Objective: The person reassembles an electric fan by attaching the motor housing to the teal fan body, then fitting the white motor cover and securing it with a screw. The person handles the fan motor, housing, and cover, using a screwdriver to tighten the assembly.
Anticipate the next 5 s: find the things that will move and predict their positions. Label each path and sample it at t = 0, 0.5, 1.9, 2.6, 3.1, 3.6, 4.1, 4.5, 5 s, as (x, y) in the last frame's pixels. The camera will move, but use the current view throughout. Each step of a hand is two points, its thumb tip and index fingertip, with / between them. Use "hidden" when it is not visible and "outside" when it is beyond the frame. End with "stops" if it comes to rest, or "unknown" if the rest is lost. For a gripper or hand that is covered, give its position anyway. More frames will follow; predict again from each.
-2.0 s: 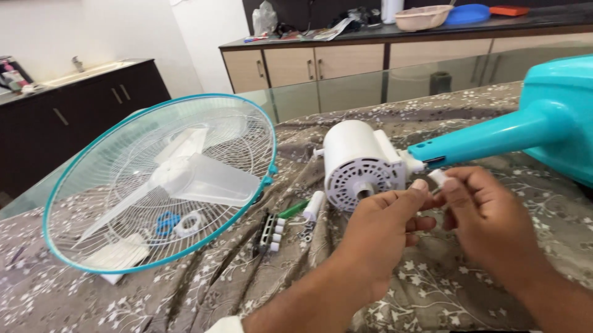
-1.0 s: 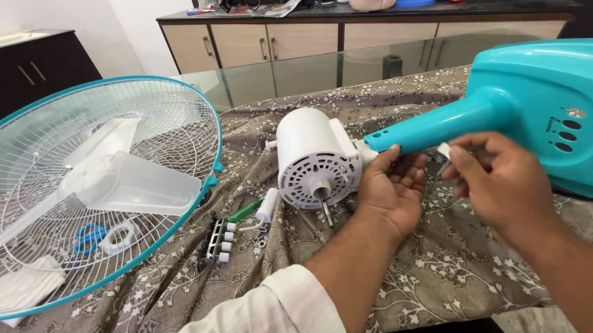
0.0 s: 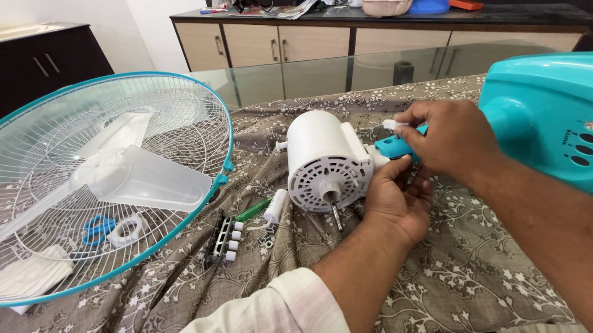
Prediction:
left hand: (405, 159)/(405, 161) (405, 162)/(405, 162) (396, 165)/(424, 173) (397, 166)/(427, 177) (396, 164)/(426, 177) (397, 166)/(424, 174) (398, 164)/(425, 175) (397, 165)/(421, 171) (396, 164)/(412, 164)
right hand: (396, 129)/(398, 118) (404, 130)/(394, 122) (402, 130)/(401, 109) (392, 140)/(408, 121) (401, 137)/(406, 130) (393, 136)/(389, 119) (403, 128)/(395, 109) (394, 135)/(391, 125) (393, 113)/(382, 107)

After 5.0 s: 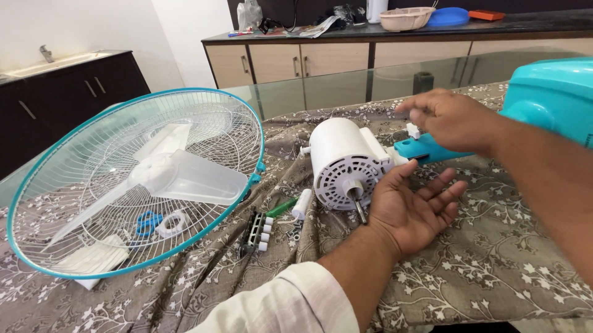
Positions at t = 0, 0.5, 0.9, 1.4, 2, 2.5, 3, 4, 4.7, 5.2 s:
left hand: (413, 163)/(429, 163) (414, 164)/(432, 165) (415, 163)/(430, 160) (414, 161)/(437, 168) (412, 161)/(428, 163) (411, 162)/(433, 169) (412, 165)/(433, 176) (413, 164)/(439, 177) (414, 162)/(440, 173) (411, 160)/(435, 173)
right hand: (411, 116)/(400, 112) (398, 135)/(420, 106) (422, 131)/(404, 128) (393, 142)/(427, 140) (415, 130)/(406, 114) (411, 141)/(433, 149) (407, 159)/(416, 144) (407, 151)/(411, 132) (412, 153)/(415, 101) (407, 154)/(414, 127)

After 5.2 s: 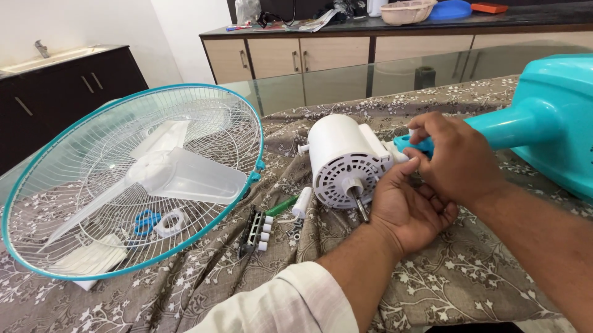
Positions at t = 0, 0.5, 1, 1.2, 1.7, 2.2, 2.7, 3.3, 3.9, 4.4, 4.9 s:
right hand: (407, 153)/(415, 126) (409, 154)/(391, 107) (429, 132)/(412, 106) (418, 138)/(413, 126) (429, 109)/(409, 103) (411, 121)/(425, 119) (405, 140)/(420, 129) (417, 131)/(408, 125) (413, 131)/(413, 125) (403, 138)/(419, 128) (424, 142)/(470, 126)

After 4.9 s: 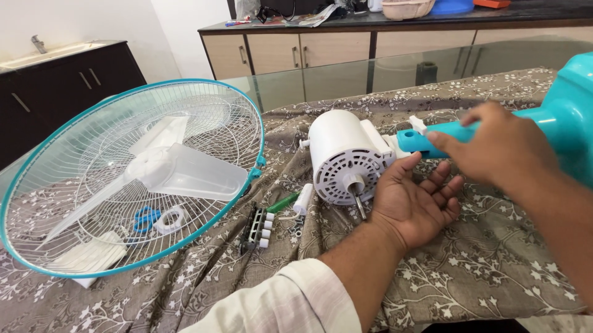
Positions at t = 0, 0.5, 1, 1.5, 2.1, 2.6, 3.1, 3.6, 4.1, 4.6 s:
left hand: (417, 152)/(437, 159) (416, 157)/(427, 155) (416, 157)/(435, 162) (413, 155)/(431, 161) (411, 159)/(441, 170) (499, 221)/(496, 206) (309, 237)/(307, 213) (264, 268)/(249, 219) (226, 283)/(233, 252) (128, 253)/(159, 253)
right hand: (428, 136)/(475, 120) (449, 153)/(487, 144) (431, 130)/(400, 116) (424, 134)/(406, 120) (405, 137)/(428, 120) (468, 151)/(478, 161) (415, 208)/(430, 188) (381, 248)/(388, 214) (405, 208)/(407, 197) (303, 264)/(307, 232)

